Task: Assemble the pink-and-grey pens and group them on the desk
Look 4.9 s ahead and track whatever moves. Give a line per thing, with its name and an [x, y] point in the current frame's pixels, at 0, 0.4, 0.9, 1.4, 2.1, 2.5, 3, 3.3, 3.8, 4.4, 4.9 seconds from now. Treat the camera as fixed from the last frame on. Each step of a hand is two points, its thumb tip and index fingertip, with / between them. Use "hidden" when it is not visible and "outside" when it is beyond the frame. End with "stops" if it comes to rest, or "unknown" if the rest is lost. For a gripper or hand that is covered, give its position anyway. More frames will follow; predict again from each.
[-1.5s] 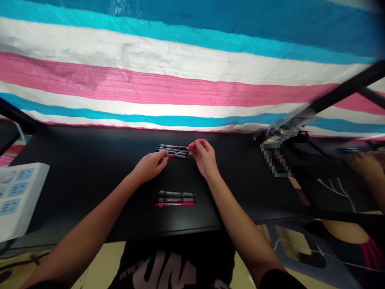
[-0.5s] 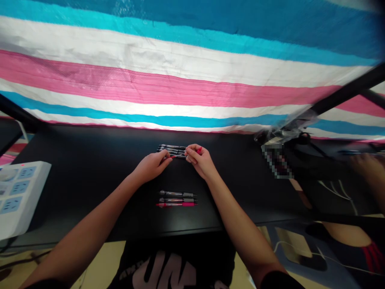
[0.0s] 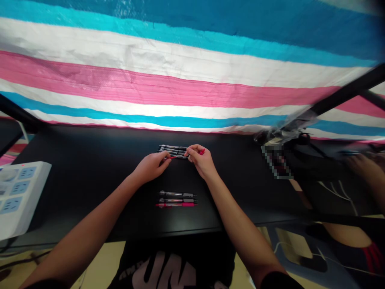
pink pen grip section: [201, 152] [199, 153] [198, 153] [199, 153] [199, 153] [198, 154] [196, 155] [195, 155] [194, 157] [193, 156] [191, 158]
right hand: [187, 148]/[188, 151] [186, 149]/[187, 150] [184, 150]/[187, 151] [184, 151]/[184, 149] [185, 150]/[185, 152] [183, 152]/[182, 152] [181, 154]/[180, 153] [180, 154]/[180, 154] [179, 155]/[179, 155] [178, 156]/[180, 158] [176, 158]/[176, 157]

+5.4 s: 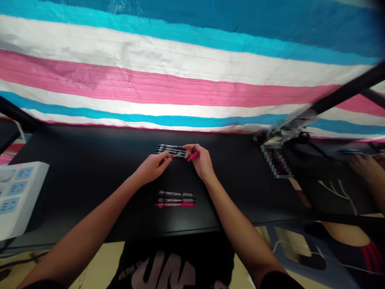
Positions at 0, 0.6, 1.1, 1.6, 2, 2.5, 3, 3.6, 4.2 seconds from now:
left hand: [171, 159]/[169, 163] [171, 159]/[169, 163] [171, 160]/[170, 163] [172, 161]/[170, 161] [170, 158]/[169, 161] [172, 160]/[167, 162] [169, 157]/[166, 160] [169, 158]/[167, 154] [170, 158]/[166, 156]
right hand: [196, 141]/[185, 149] [196, 142]/[185, 150] [191, 145]/[182, 152] [178, 155]/[176, 156] [182, 151]/[181, 153] [178, 158]/[174, 156] [181, 155]/[178, 153] stops

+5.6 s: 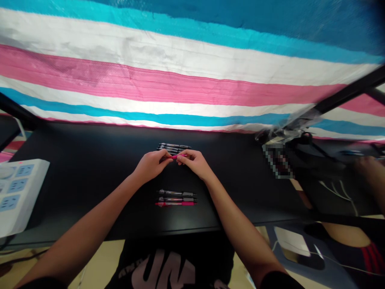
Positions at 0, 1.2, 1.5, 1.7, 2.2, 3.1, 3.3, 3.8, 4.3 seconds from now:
pink pen with clear barrel: [170, 157] [169, 157] [169, 157] [169, 157] [169, 157] [169, 158] [169, 158] [169, 155] [165, 149]
left hand: [171, 160]/[169, 161] [170, 159]/[168, 160] [170, 159]/[168, 160] [170, 159]/[167, 160] [170, 160]/[167, 161] [171, 161]/[167, 161] [171, 161]/[167, 161] [169, 153]/[166, 155] [149, 137]/[154, 141]
right hand: [176, 157]/[176, 157] [179, 156]/[181, 154] [181, 153]/[184, 158] [180, 156]/[182, 154] [180, 157]/[182, 156] [180, 155]/[183, 160] [180, 157]/[183, 160] [184, 150]/[187, 161] [179, 155]/[180, 162]

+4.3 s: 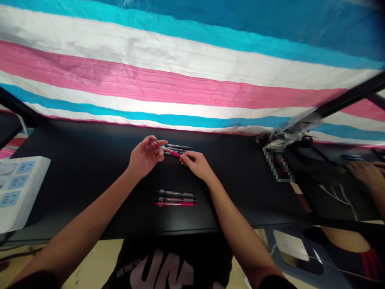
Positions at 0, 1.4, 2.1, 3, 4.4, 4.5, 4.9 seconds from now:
left hand: [150, 137]/[155, 141] [151, 139]/[152, 151] [149, 138]/[152, 151] [149, 141]/[152, 150] [150, 137]/[156, 149] [150, 136]/[159, 146] [164, 147]/[161, 148]
right hand: [180, 155]/[181, 162] [176, 159]/[176, 163] [176, 159]/[176, 163] [176, 159]/[177, 160] [177, 159]/[177, 161] [178, 157]/[178, 161] [186, 151]/[186, 155]

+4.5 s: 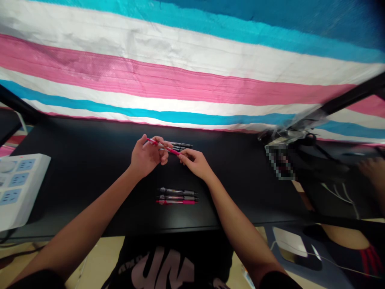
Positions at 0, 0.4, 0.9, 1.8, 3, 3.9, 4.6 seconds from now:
pink pen with clear barrel: [164, 147] [173, 148] [172, 153] [173, 154] [174, 155] stops
pink pen grip section: [174, 152] [183, 149] [182, 155] [181, 156] [183, 156] stops
left hand: [151, 133]/[160, 144] [164, 145]/[162, 146] [165, 152]/[165, 151] [164, 151]/[163, 152] [172, 154]/[170, 139] [173, 159]/[171, 146] [172, 158]/[171, 145]
right hand: [179, 155]/[179, 159] [187, 148]/[187, 153] [185, 156]/[186, 157] [185, 158]/[186, 159] [197, 140]/[189, 137] stops

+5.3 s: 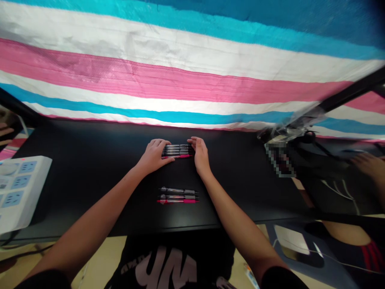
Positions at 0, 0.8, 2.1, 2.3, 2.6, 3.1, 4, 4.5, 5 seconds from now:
grey pen with clear barrel: [179, 191] [179, 191] [180, 181] [184, 168] [177, 152] [176, 152] [176, 154] [176, 155] [176, 151]
left hand: [173, 157]/[172, 145] [180, 166]/[180, 166] [182, 185]/[180, 180] [180, 170]/[179, 170] [173, 156]/[174, 156] [172, 155]/[175, 154] [173, 156]/[174, 157] [173, 157]/[175, 156] [172, 154]/[176, 153]
right hand: [199, 138]/[191, 139] [204, 137]/[196, 138] [203, 138]/[194, 142] [202, 137]/[194, 142] [187, 146]/[189, 158] [184, 151]/[184, 149] [184, 150]/[186, 151] [183, 152]/[185, 155] [185, 149]/[187, 149]

